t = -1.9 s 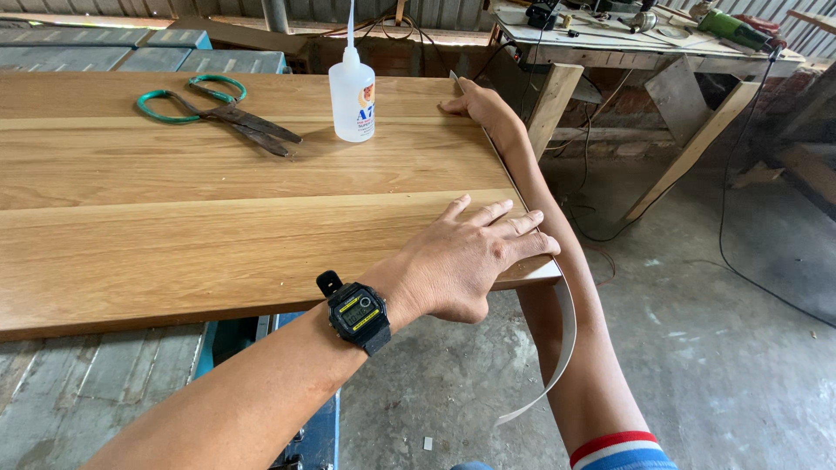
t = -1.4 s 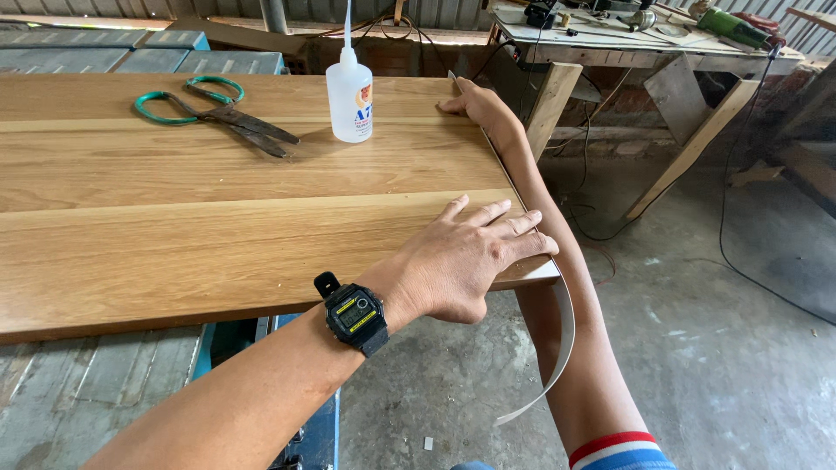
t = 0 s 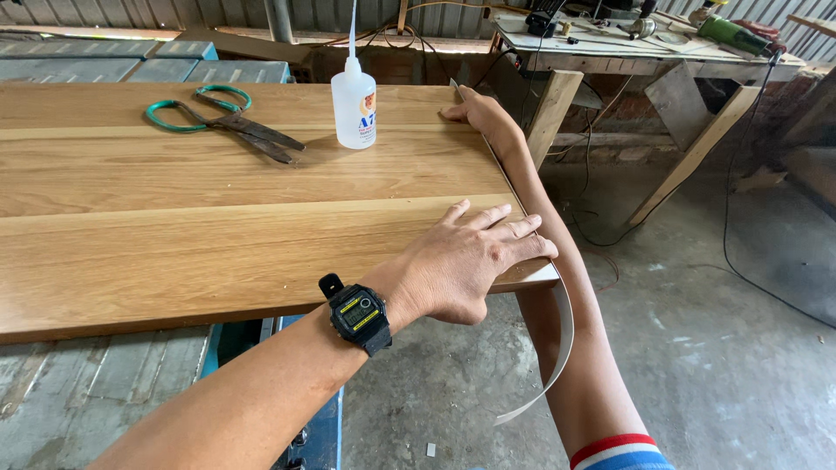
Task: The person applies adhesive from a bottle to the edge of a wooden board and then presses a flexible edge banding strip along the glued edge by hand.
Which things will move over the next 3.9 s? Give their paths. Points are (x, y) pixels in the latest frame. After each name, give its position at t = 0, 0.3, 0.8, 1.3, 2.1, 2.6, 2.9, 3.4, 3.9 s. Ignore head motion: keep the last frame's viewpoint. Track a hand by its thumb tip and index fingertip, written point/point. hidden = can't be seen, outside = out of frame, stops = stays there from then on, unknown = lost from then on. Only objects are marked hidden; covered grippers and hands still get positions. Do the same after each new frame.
right hand: (436, 115)/(441, 107) (433, 113)/(436, 101) (436, 116)/(447, 86) (442, 120)/(456, 92) (447, 129)/(458, 104) (452, 138)/(463, 111) (458, 146)/(464, 118) (454, 138)/(466, 105) (434, 117)/(450, 85)

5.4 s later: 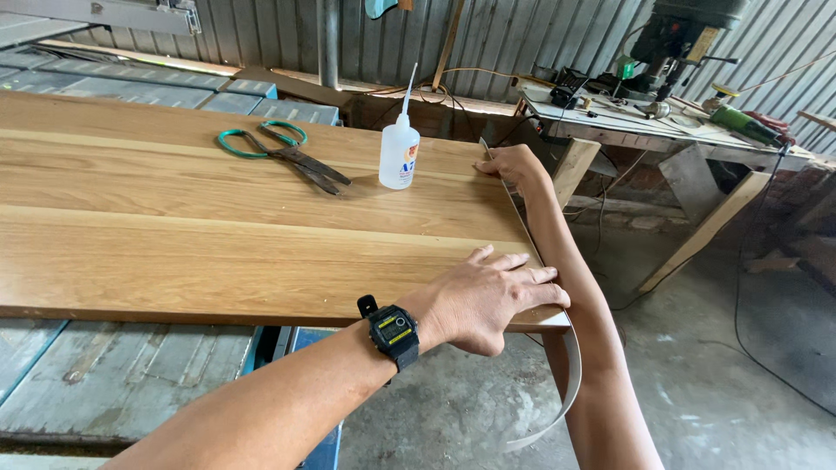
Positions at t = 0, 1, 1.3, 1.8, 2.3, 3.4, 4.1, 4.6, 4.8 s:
thin flexible edge banding strip: (567, 315) (561, 309) (560, 308) (559, 307) (544, 297) (557, 297) (565, 307) stops
left hand: (486, 332)/(567, 305) (482, 326)/(561, 303) (480, 324)/(556, 304) (481, 325)/(555, 307) (484, 333)/(541, 277) (497, 331)/(519, 261) (497, 327)/(541, 266) (496, 322)/(571, 272) (506, 322)/(588, 273)
right hand: (466, 167)/(480, 148) (476, 182)/(488, 164) (481, 188)/(490, 165) (485, 196)/(490, 174) (532, 182)/(515, 196) (548, 225)/(530, 229) (578, 282)/(553, 280) (596, 320)/(568, 310) (602, 330)/(567, 320)

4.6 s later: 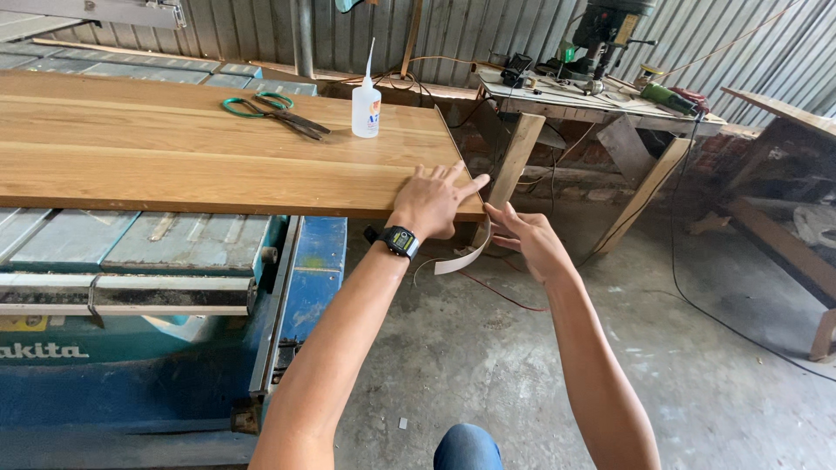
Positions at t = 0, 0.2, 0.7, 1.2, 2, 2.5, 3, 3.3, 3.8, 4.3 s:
thin flexible edge banding strip: (483, 206) (484, 207) (485, 212) (495, 233) hidden hidden hidden (490, 220) (485, 213) (488, 210)
left hand: (436, 219)/(488, 182) (445, 221)/(498, 181) (457, 220)/(462, 197) (461, 211)/(463, 195) (465, 195)/(463, 194) (465, 205)/(465, 195) (470, 218)/(469, 202) (464, 218)/(469, 199) (463, 223)/(475, 201) (464, 221)/(482, 194)
right hand: (501, 208)/(488, 212) (504, 214)/(487, 217) (469, 185)/(447, 185) (461, 141)/(438, 157) unknown

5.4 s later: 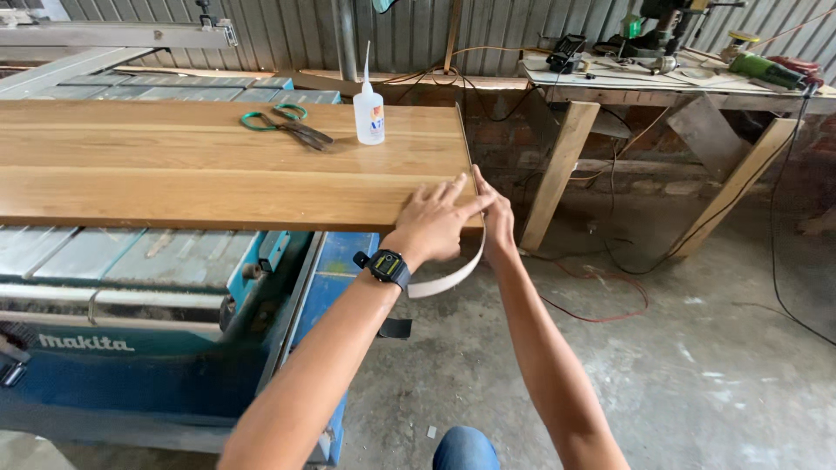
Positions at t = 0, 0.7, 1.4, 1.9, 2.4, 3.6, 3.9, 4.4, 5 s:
thin flexible edge banding strip: (482, 217) (502, 240) (492, 220) (477, 218) (475, 207) (460, 147) (453, 146) (458, 151) (465, 164)
left hand: (449, 243)/(491, 202) (475, 239)/(493, 225) (445, 240)/(488, 181) (444, 252)/(481, 166) (443, 222)/(436, 156) (182, 39)/(183, 53) (198, 58)/(200, 68) (212, 59)/(213, 65) (267, 21)/(277, 34)
right hand: (484, 186)/(474, 165) (468, 95)/(455, 106) (489, 160)/(476, 153) (492, 218)/(478, 207) (517, 216)/(482, 233) (451, 125)/(461, 121) (452, 125)/(463, 124) (460, 129)/(467, 129) (463, 135)/(467, 131)

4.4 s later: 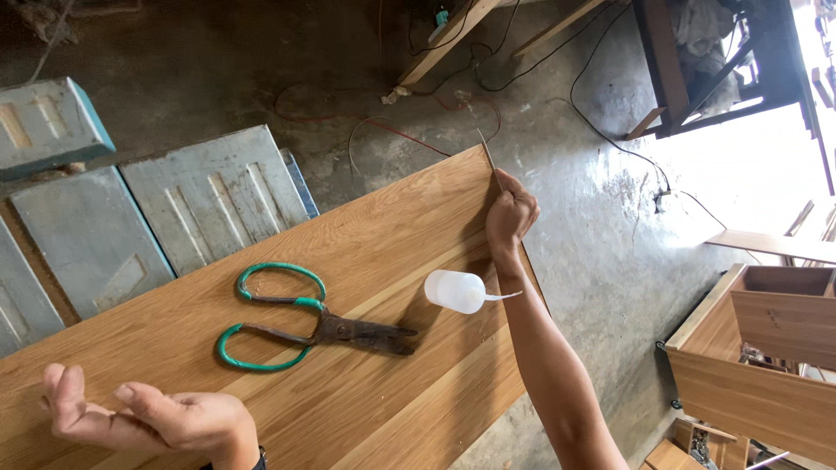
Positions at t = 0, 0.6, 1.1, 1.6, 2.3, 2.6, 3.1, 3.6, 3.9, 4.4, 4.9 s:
thin flexible edge banding strip: (536, 278) (546, 296) (561, 309) (552, 314) stops
left hand: (122, 396)/(88, 375) (300, 314)/(283, 277) (490, 176)/(505, 175) (497, 194)/(513, 185) (494, 180)/(501, 198) (495, 194)/(508, 217) (497, 197)/(514, 218) (496, 195)/(512, 218) (498, 196)/(513, 218) (496, 202)/(514, 228) (501, 204)/(513, 229)
right hand: (507, 203)/(499, 176) (504, 201)/(496, 173) (520, 259)/(534, 225) (522, 266)/(520, 243) (530, 266)/(517, 242) (529, 266)/(517, 244) (528, 267)/(516, 246) (528, 265)/(516, 245) (526, 264)/(516, 246) (516, 258)/(512, 231) (520, 260)/(512, 232)

